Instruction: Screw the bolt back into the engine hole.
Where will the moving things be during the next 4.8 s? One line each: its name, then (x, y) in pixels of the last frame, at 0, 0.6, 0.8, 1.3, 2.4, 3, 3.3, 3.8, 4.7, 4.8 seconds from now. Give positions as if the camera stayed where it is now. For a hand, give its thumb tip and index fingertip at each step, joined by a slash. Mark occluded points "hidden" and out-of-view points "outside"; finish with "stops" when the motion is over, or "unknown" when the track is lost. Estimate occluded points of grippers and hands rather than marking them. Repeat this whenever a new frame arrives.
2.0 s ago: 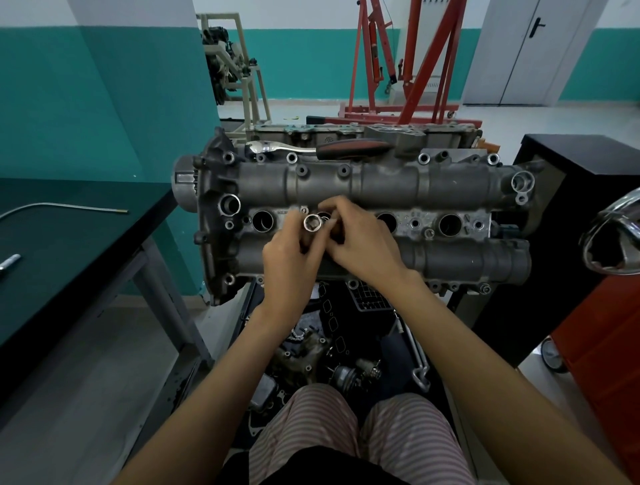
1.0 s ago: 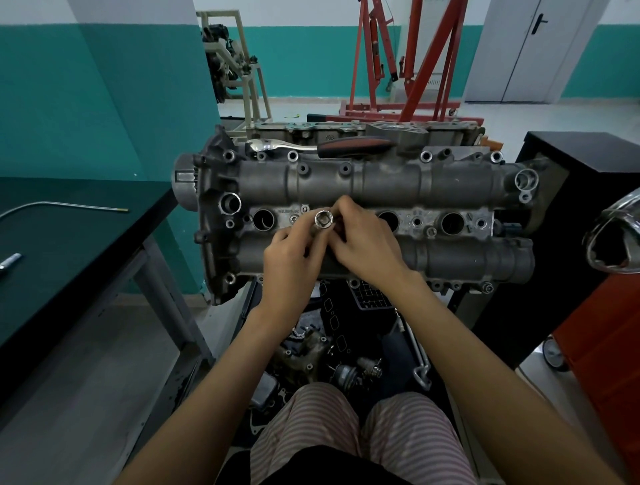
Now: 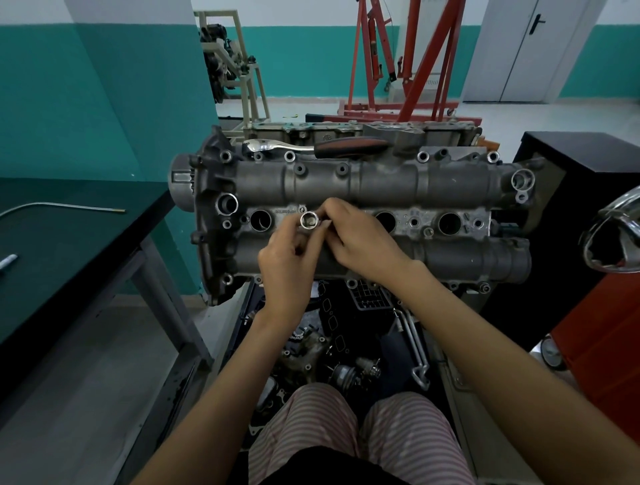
left hand: (323, 221)/(316, 219) (332, 224)/(321, 208) (324, 223)/(319, 215) (325, 224)/(317, 221) (330, 223)/(313, 220) (326, 228)/(317, 195) (328, 226)/(317, 222) (325, 220)/(314, 224) (326, 220)/(319, 219) (325, 218)/(315, 225)

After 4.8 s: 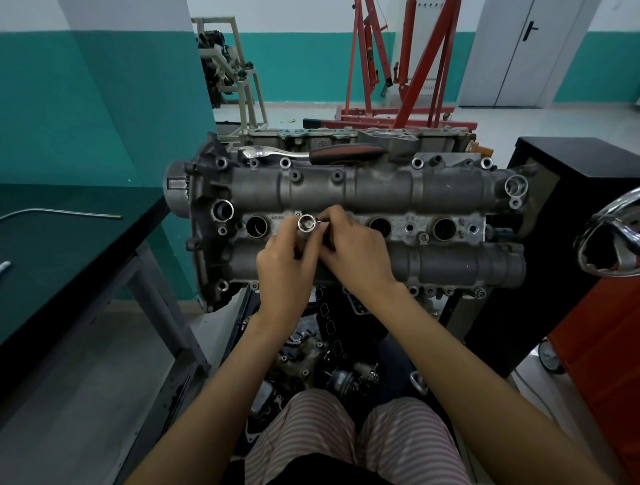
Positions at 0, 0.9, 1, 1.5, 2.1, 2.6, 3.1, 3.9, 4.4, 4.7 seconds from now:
left hand: (320, 224)/(311, 231) (318, 224)/(317, 217) (319, 227)/(317, 220) (320, 225)/(321, 214) (327, 227)/(310, 230) (322, 232)/(314, 220) (318, 237)/(315, 216) (320, 235)/(316, 213) (320, 234)/(323, 218) (322, 227)/(309, 230)
right hand: (307, 230)/(324, 219) (309, 229)/(325, 225) (312, 230)/(326, 227) (311, 224)/(321, 220) (310, 234)/(323, 234) (311, 236)/(319, 230) (312, 234)/(318, 227) (313, 232)/(316, 226) (314, 229)/(317, 222) (312, 231)/(320, 228)

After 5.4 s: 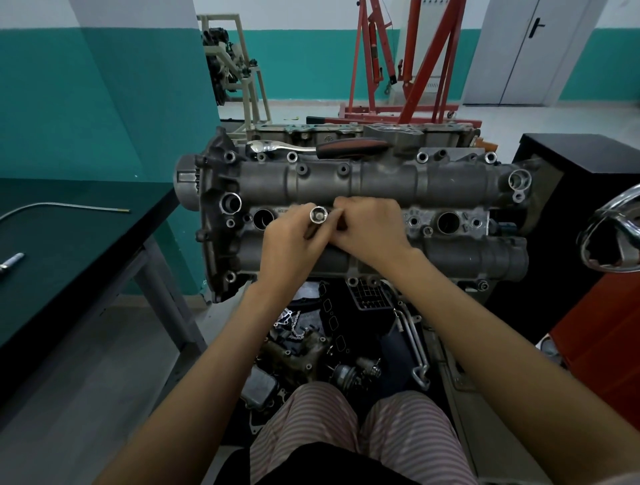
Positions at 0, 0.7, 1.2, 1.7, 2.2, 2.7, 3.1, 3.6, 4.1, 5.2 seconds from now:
right hand: (321, 221)/(344, 227) (319, 226)/(327, 229) (320, 226)/(331, 230) (321, 227)/(330, 230) (317, 226)/(329, 219) (320, 226)/(331, 219) (319, 228)/(330, 225) (317, 229)/(331, 224) stops

